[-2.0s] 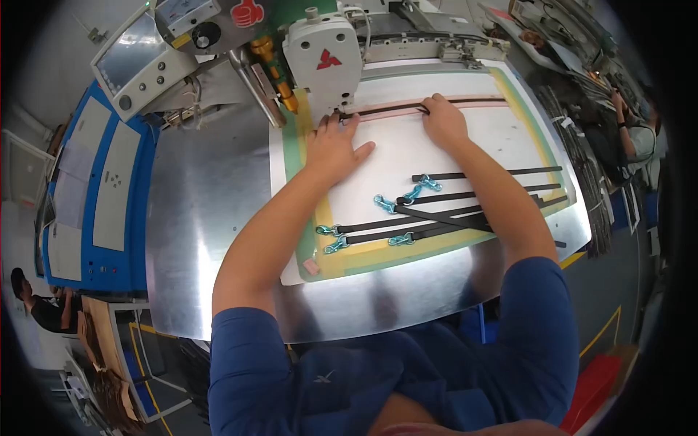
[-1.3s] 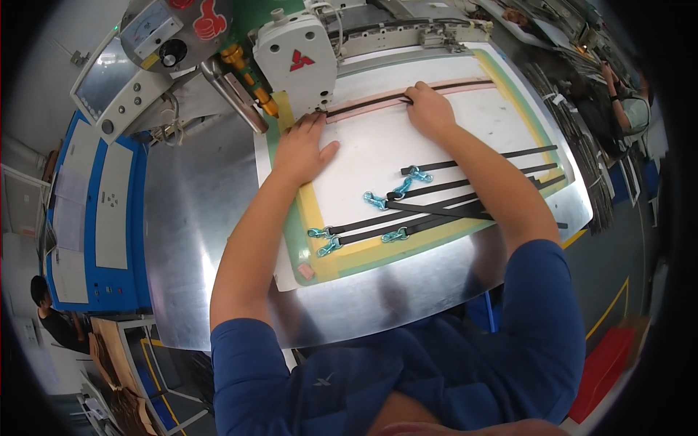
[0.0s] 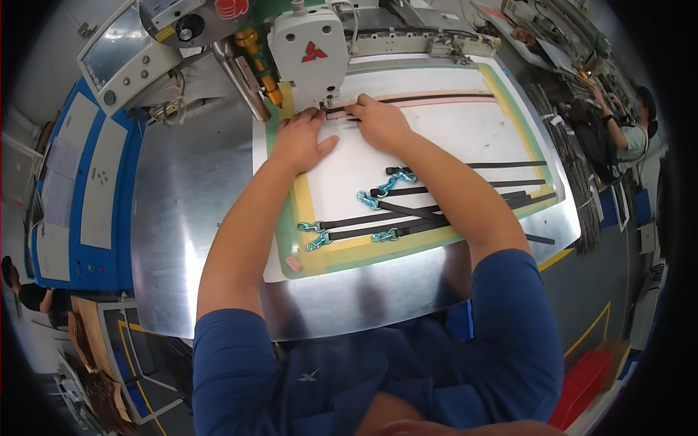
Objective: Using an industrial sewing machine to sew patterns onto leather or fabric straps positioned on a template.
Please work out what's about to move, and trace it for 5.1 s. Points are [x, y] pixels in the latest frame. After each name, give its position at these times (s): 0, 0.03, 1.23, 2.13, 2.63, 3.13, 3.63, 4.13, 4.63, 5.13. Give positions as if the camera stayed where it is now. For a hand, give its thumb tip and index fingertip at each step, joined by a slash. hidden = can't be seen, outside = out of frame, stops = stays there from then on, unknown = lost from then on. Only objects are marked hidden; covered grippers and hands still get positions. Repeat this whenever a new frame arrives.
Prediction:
black strap with blue clasp: [406, 99] [406, 100] [407, 100] [404, 100] [406, 99] [397, 101] [395, 101] [392, 101] [375, 103] [348, 106]
black thread snips: [356, 119] [356, 119] [354, 120] [378, 115] [385, 116] [413, 110] [409, 113] [440, 108] [422, 112] [434, 108]
left hand: [333, 140]/[320, 112] [332, 140]/[320, 112] [331, 139]/[319, 112] [332, 139]/[319, 116] [360, 136]/[341, 111] [371, 132]/[348, 111] [393, 131]/[372, 106] [393, 127]/[371, 108] [401, 129]/[381, 105] [390, 127]/[368, 110]
right hand: [364, 120]/[351, 113] [364, 120]/[351, 112] [361, 120]/[351, 113] [388, 115]/[373, 108] [395, 114]/[381, 109] [423, 111]/[407, 104] [418, 111]/[404, 105] [449, 108]/[434, 102] [432, 110]/[416, 105] [444, 108]/[427, 102]

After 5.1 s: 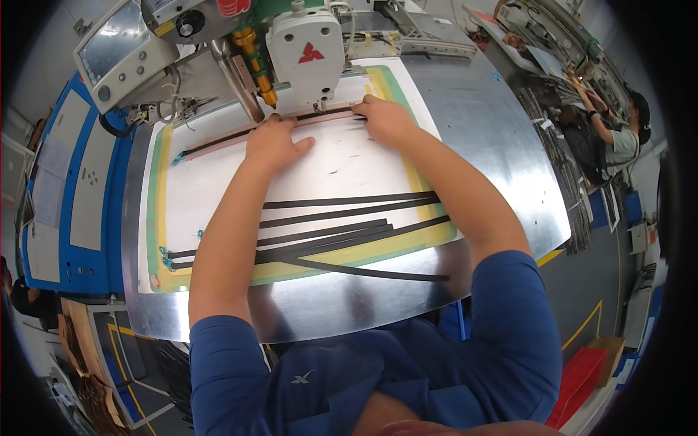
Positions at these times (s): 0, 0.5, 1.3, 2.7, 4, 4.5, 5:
black strap with blue clasp: [267, 124] [250, 131] [231, 137] [216, 139] [200, 211] [302, 175] [328, 167]
black thread snips: [363, 118] [348, 122] [343, 127] [336, 128] [305, 157] [448, 141] [499, 148]
left hand: [309, 143]/[292, 126] [315, 144]/[296, 125] [293, 150]/[280, 128] [106, 194]/[112, 195] [99, 262]/[111, 269] [135, 221]/[138, 202] [140, 220]/[142, 199]
right hand: [373, 118]/[356, 111] [358, 123]/[341, 114] [345, 130]/[334, 121] [339, 133]/[336, 122] [306, 171]/[308, 161] [427, 148]/[428, 140] [460, 150]/[461, 130]

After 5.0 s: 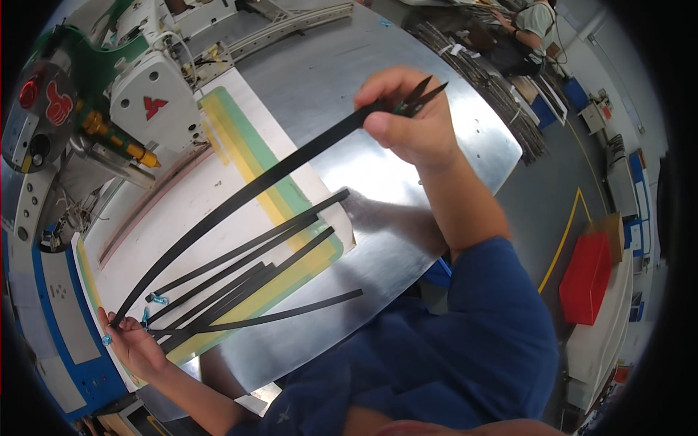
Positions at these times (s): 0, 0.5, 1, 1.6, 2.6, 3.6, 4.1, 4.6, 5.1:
black strap with blue clasp: [231, 205] [257, 220] [258, 229] [260, 230] [195, 250] hidden hidden hidden hidden
black strap with blue clasp: [251, 244] [251, 244] [251, 244] [251, 244] [251, 244] [251, 244] [251, 244] [236, 242] [239, 245]
black thread snips: [412, 102] [431, 139] [434, 145] [461, 119] [442, 80] hidden hidden hidden hidden
left hand: [107, 328]/[99, 306] [108, 324]/[103, 304] [107, 326]/[102, 306] [105, 339]/[105, 329] [119, 346]/[119, 338] [136, 301]/[138, 288] [143, 289]/[144, 281] [145, 299]/[148, 292] [151, 308]/[140, 291]
right hand: [364, 126]/[356, 99] [378, 187]/[368, 139] [382, 196]/[374, 151] [429, 160]/[415, 107] [442, 64]/[423, 42] unknown

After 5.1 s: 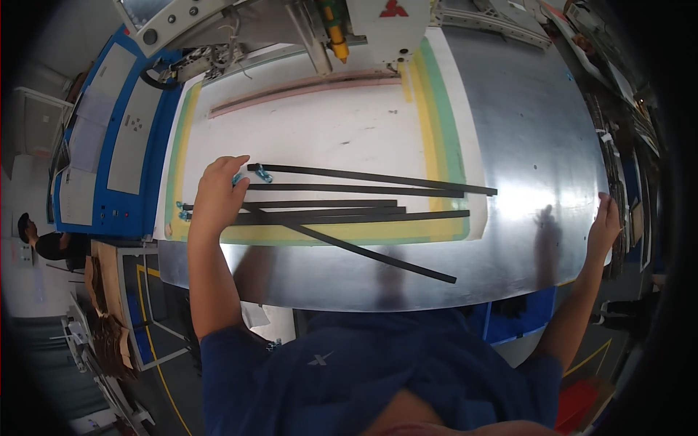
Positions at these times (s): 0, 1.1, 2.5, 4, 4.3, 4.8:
black strap with blue clasp: [371, 177] [448, 144] [477, 100] [459, 83] [462, 81] [442, 81]
black thread snips: hidden [418, 179] [402, 93] hidden hidden hidden
left hand: [245, 179]/[246, 158] [354, 152]/[360, 151] [376, 99]/[362, 79] [365, 92]/[378, 83] stops
right hand: [606, 199]/[603, 195] [407, 174]/[398, 146] [413, 100]/[405, 90] [392, 83]/[400, 71] [395, 80]/[410, 66] [515, 89]/[533, 82]

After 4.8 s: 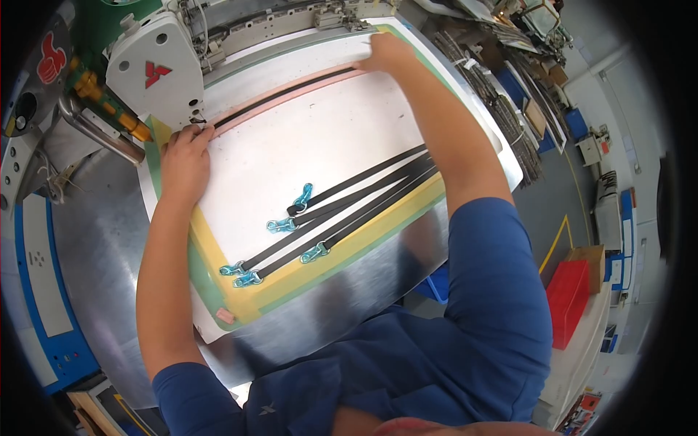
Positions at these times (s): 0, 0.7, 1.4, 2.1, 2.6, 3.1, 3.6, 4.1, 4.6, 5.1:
black strap with blue clasp: [280, 93] [301, 85] [277, 95] [293, 86] stops
black thread snips: hidden hidden hidden [243, 127] [240, 128] [242, 127] [241, 127] [241, 126] [240, 127] [259, 118]
left hand: [200, 147]/[209, 128] [199, 148]/[208, 129] [203, 146]/[205, 127] [202, 144]/[196, 144] [212, 143]/[203, 130] [212, 143]/[207, 130] stops
right hand: [356, 67]/[374, 51] [410, 60]/[407, 53] [292, 95]/[292, 96] [254, 119]/[245, 116] [252, 124]/[239, 119] [253, 123]/[234, 117] [255, 122]/[235, 116] [253, 122]/[235, 116] [250, 122]/[234, 115] [270, 113]/[250, 108]

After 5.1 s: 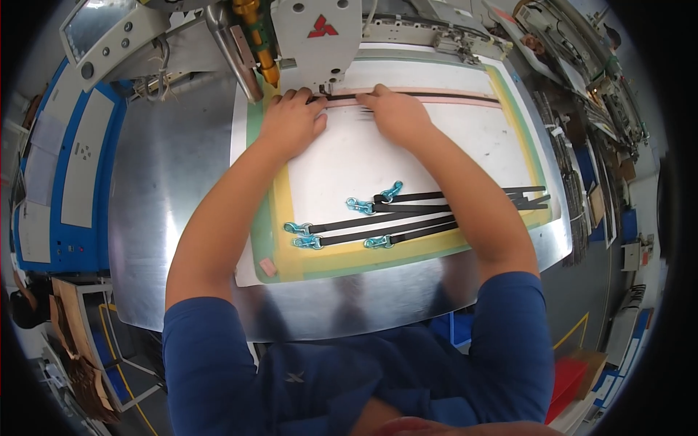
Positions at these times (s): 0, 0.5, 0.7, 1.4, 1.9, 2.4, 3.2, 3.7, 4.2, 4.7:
black strap with blue clasp: [406, 95] [409, 92] [410, 94] [402, 92] [403, 92] [381, 92] [345, 92] [340, 91] [341, 88] [335, 89]
black thread snips: [369, 110] [385, 110] [383, 112] [425, 107] [417, 108] [457, 107] [444, 106] [434, 106] [446, 107] [441, 105]
left hand: [321, 119]/[322, 102] [350, 126]/[339, 99] [359, 128]/[339, 100] [386, 124]/[360, 101] [415, 129]/[389, 95] [399, 122]/[374, 102] [404, 119]/[381, 95] [424, 121]/[400, 95] [442, 122]/[416, 89] [438, 126]/[410, 93]
right hand: [381, 110]/[363, 99] [400, 110]/[383, 95] [397, 113]/[381, 98] [437, 110]/[423, 97] [432, 110]/[414, 97] [470, 111]/[452, 98] [457, 109]/[442, 95] [447, 108]/[432, 95] [455, 111]/[441, 100] [454, 110]/[435, 95]

